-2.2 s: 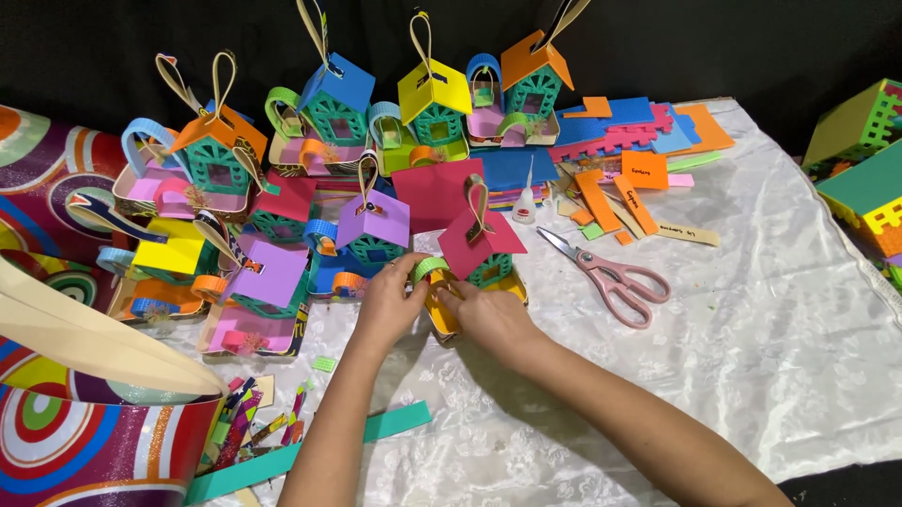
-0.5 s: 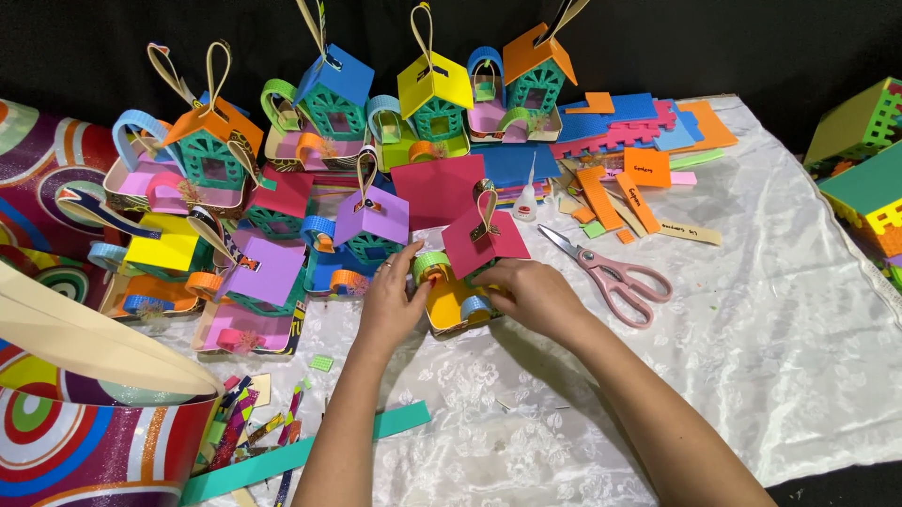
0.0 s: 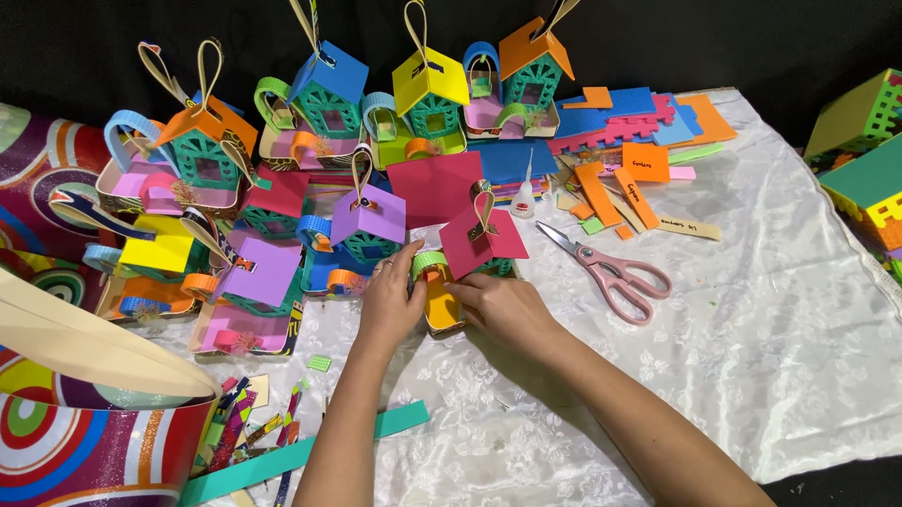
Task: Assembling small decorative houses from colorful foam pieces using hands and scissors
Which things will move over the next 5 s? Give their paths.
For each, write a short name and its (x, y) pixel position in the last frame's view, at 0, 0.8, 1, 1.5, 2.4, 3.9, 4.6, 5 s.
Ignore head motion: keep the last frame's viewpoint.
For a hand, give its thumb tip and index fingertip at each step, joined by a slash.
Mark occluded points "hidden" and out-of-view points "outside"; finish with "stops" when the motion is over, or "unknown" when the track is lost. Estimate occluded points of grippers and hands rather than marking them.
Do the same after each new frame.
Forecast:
red-roofed foam house on yellow tray: (479, 263) (479, 264) (479, 263) (478, 263) (466, 240) (469, 233) (474, 229) (483, 214)
left hand: (419, 284)/(422, 243) (427, 287)/(427, 243) (423, 286)/(424, 243) (420, 277)/(420, 241) (446, 277)/(427, 264) (377, 265)/(364, 254) (377, 265)/(345, 255) (351, 293)/(355, 265)
right hand: (467, 303)/(452, 293) (459, 304)/(448, 287) (455, 304)/(447, 288) (504, 318)/(500, 293) (501, 283)/(500, 273) (503, 273)/(507, 267) (504, 275)/(509, 268) (518, 266)/(519, 260)

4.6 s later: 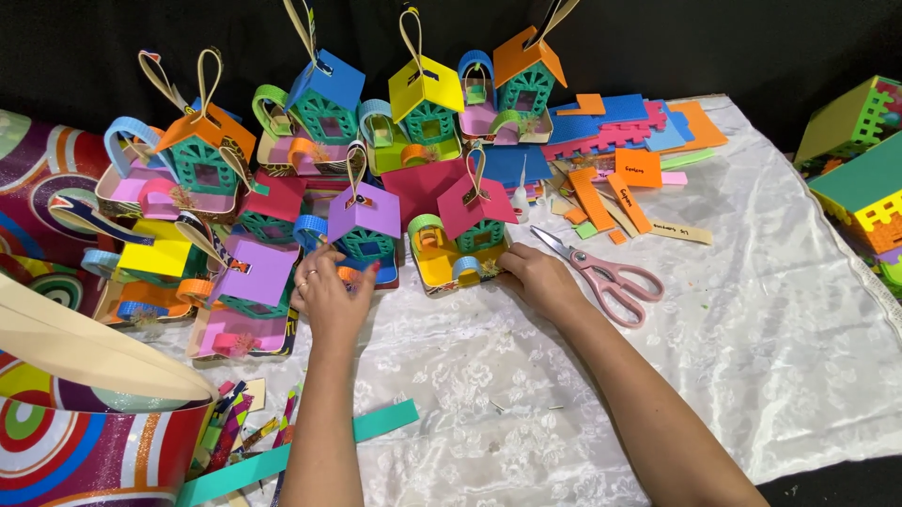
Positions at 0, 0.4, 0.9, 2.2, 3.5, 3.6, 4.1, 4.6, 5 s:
red-roofed foam house on yellow tray: (469, 232) (478, 218) (479, 183) (355, 234) stops
purple-roofed foam house on blue tray: (359, 237) (360, 237) (446, 264) (466, 252) (462, 259) stops
red foam sheet: (419, 186) (419, 186) (540, 195) (522, 190) stops
left hand: (373, 268)/(341, 258) (347, 296)/(351, 269) (438, 299)/(459, 277) (428, 287)/(427, 294) (440, 309)/(441, 277) (439, 309)/(440, 278) (440, 310)/(441, 278) (439, 308)/(441, 276) (448, 314)/(439, 278)
right hand: (499, 278)/(503, 271) (512, 269)/(513, 263) (508, 252)/(508, 251) (388, 282)/(381, 277) (574, 191)/(573, 203) (575, 191)/(573, 203) (580, 189)/(580, 201) (568, 191)/(568, 203) (568, 191)/(564, 198)

